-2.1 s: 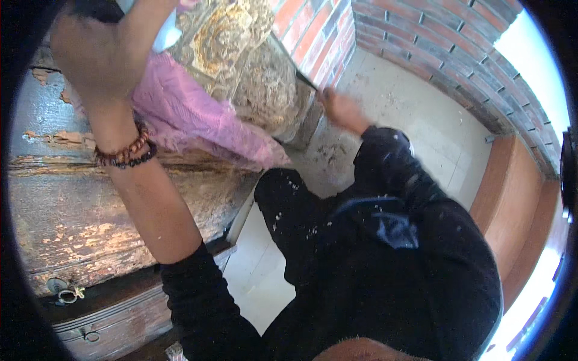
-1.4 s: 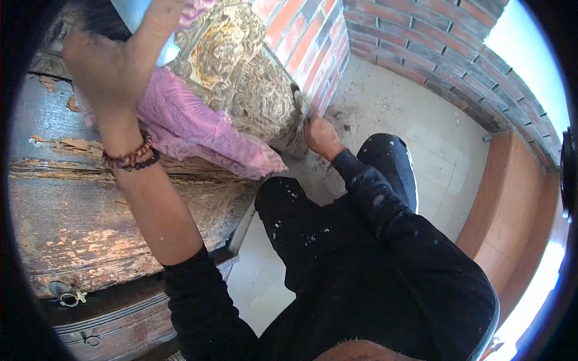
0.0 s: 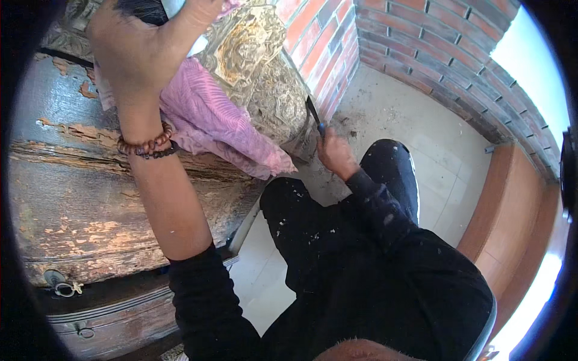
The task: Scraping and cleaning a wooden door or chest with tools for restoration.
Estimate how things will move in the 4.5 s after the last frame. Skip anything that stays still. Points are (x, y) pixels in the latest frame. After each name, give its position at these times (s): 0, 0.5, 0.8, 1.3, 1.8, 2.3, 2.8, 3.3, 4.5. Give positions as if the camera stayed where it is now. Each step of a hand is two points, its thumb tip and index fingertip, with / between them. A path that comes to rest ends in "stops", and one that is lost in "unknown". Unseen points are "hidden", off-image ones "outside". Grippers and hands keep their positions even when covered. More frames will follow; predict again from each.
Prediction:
metal scraper with blue and black handle: (320, 125) (319, 115) (325, 113) (324, 122) (324, 103) (333, 111) (353, 146) (268, 199) (279, 178)
light blue scrub brush with black bristles: (172, 11) (167, 18) (192, 41) (172, 9) (187, 51) (191, 43) (235, 190) (280, 192) (323, 127)
pink rag: (212, 122) (207, 125) (208, 122) (212, 122) (200, 127) (209, 123) (218, 125) (310, 189) (308, 177)
left hand: outside outside outside outside outside outside (250, 179)/(227, 172) (283, 203)/(278, 191) (300, 174)/(281, 169)
right hand: (318, 134)/(327, 128) (318, 131)/(329, 121) (321, 140)/(332, 129) (325, 139)/(333, 128) (330, 121)/(339, 114) (337, 123)/(344, 118) (346, 166)/(343, 156) (299, 228)/(295, 207) (327, 133)/(330, 128)

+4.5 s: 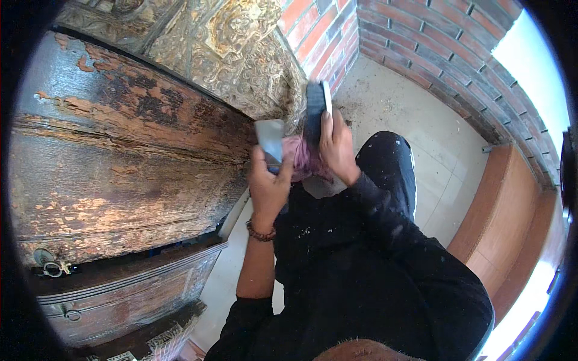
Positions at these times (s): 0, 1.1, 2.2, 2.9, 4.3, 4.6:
metal scraper with blue and black handle: (272, 158) outside (130, 1) (126, 0) outside (111, 5)
light blue scrub brush with black bristles: (320, 110) (316, 89) (327, 103) (308, 66) (316, 92) (319, 89)
pink rag: (301, 159) (198, 86) (208, 96) (202, 94) stops
left hand: (293, 155)/(274, 149) outside outside outside outside outside
right hand: (324, 116)/(327, 112) (326, 104)/(326, 83) (332, 117)/(336, 101) (313, 76)/(319, 64) (311, 98)/(324, 102) (317, 103)/(327, 107)

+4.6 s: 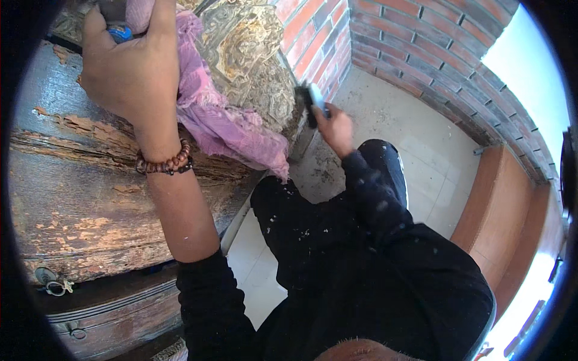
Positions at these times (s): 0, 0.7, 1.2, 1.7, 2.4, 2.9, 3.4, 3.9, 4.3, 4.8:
metal scraper with blue and black handle: (116, 22) (117, 26) (112, 28) (114, 19) (123, 24) (110, 38) (98, 66) (96, 192) (148, 196) (196, 136)
light blue scrub brush with black bristles: (313, 104) (305, 126) (305, 112) (308, 105) (308, 122) (313, 93) (284, 68) (324, 114) (306, 103) (309, 107)
pink rag: (212, 117) (212, 119) (209, 121) (212, 112) (209, 107) (201, 105) (200, 115) (191, 151) (193, 190) (255, 147)
left hand: outside/(120, 7) outside/(113, 13) outside/(109, 18) outside/(115, 8) outside/(119, 1) outside/(113, 18) (144, 13)/(112, 36) (109, 144)/(102, 158) (158, 164)/(143, 168) (224, 122)/(211, 127)
right hand: (312, 118)/(321, 121) (300, 130)/(308, 111) (302, 117)/(315, 97) (309, 107)/(319, 92) (308, 132)/(317, 111) (316, 107)/(324, 84) (285, 80)/(288, 52) (325, 122)/(329, 114) (307, 111)/(314, 108) (313, 119)/(317, 108)

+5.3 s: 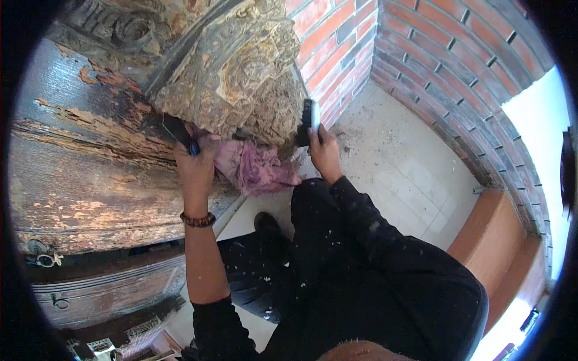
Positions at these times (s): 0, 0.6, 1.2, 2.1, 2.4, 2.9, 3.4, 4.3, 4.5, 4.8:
metal scraper with blue and black handle: (187, 142) (181, 143) (161, 143) (152, 170) (171, 165) (179, 164) (190, 153) (137, 177) (125, 177) (136, 169)
light blue scrub brush with black bristles: (311, 122) (301, 109) (283, 115) (297, 155) (284, 165) (303, 149) (295, 152) (304, 153) (277, 160) (270, 155)
pink rag: (248, 164) (243, 161) (221, 166) (200, 179) (213, 190) (220, 189) (222, 182) (187, 170) (184, 172) (180, 171)
left hand: (210, 134)/(200, 133) (207, 135)/(197, 132) (200, 135)/(180, 129) (172, 151)/(157, 147) (193, 155)/(175, 150) (198, 159)/(179, 149) (212, 149)/(191, 132) (155, 142)/(141, 142) (138, 144)/(133, 145) (147, 137)/(137, 142)
right hand: (310, 135)/(315, 128) (301, 122)/(308, 109) (279, 135)/(291, 116) (301, 164)/(306, 148) (299, 172)/(294, 157) (313, 157)/(317, 140) (304, 152)/(312, 140) (314, 156)/(322, 149) (286, 166)/(295, 158) (279, 160)/(287, 149)

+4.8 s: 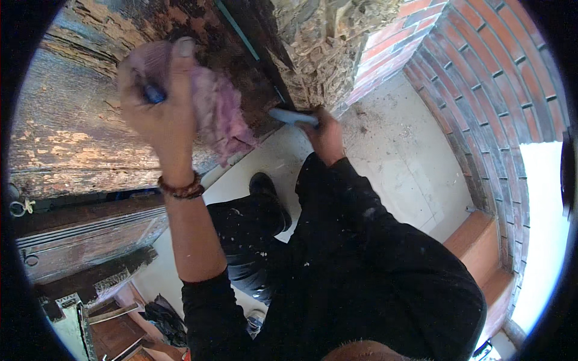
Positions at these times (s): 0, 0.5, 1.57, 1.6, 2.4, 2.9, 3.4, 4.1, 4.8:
metal scraper with blue and black handle: (149, 90) (207, 79) (156, 34) (133, 41) (164, 28) (132, 34) (166, 22) (172, 11) (181, 20)
light blue scrub brush with black bristles: (294, 116) (367, 112) (331, 113) (327, 103) (332, 117) (332, 109) (312, 134) (332, 119) (327, 122)
pink rag: (212, 104) (272, 109) (290, 106) (278, 107) (302, 106) (289, 110) (301, 108) (306, 105) (310, 103)
left hand: (181, 47)/(162, 54) (257, 66)/(219, 50) outside outside outside outside outside outside outside
right hand: (302, 124)/(314, 115) (379, 123)/(384, 122) (325, 113)/(325, 120) (319, 108)/(320, 115) (330, 116)/(326, 128) (327, 112)/(329, 119) (306, 136)/(312, 138) (328, 121)/(348, 116) (329, 120)/(343, 117)

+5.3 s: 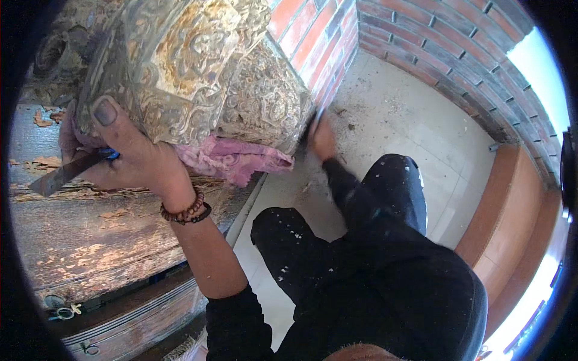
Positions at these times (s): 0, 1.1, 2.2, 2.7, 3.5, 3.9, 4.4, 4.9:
metal scraper with blue and black handle: (88, 161) (102, 141) (93, 148) (96, 144) (107, 115) (97, 141) (96, 138) (93, 149)
light blue scrub brush with black bristles: (313, 122) (318, 167) (310, 166) (305, 147) (317, 143) (309, 145) (319, 138) (315, 134)
pink rag: (228, 159) (212, 164) (210, 177) (215, 175) (233, 157) (219, 170) (222, 171) (217, 177)
left hand: (100, 106)/(74, 113) (118, 79)/(80, 99) (113, 83)/(81, 100) (125, 77)/(79, 99) (122, 78)/(86, 93) (117, 86)/(81, 103) (118, 79)/(83, 92) (111, 95)/(79, 108)
right hand: (315, 118)/(327, 106) (323, 176)/(333, 168) (313, 176)/(320, 165) (317, 146)/(308, 147) (316, 145)/(315, 149) (317, 144)/(315, 148) (321, 136)/(320, 145) (320, 133)/(317, 140)

